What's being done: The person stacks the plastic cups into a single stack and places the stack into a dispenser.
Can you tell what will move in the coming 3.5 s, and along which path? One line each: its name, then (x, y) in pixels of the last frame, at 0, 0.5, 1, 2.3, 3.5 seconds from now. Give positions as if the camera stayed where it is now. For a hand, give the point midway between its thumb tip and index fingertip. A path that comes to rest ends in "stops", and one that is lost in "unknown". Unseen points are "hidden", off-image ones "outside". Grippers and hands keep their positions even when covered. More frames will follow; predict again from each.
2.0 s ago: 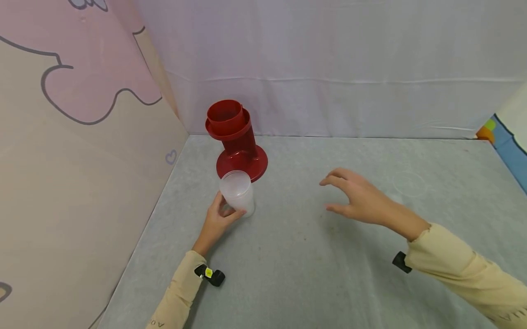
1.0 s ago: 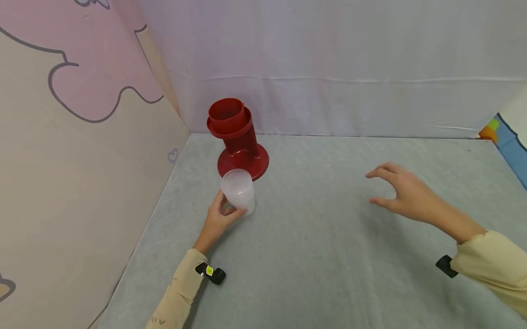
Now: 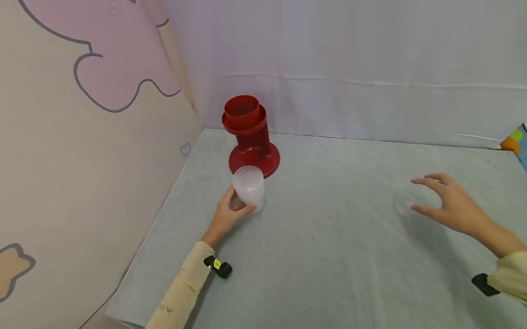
clear plastic cup: (413, 198) (414, 200) (411, 200) (388, 196) (353, 188)
right hand: (411, 197) (409, 195) (404, 196) (380, 195) (342, 185)

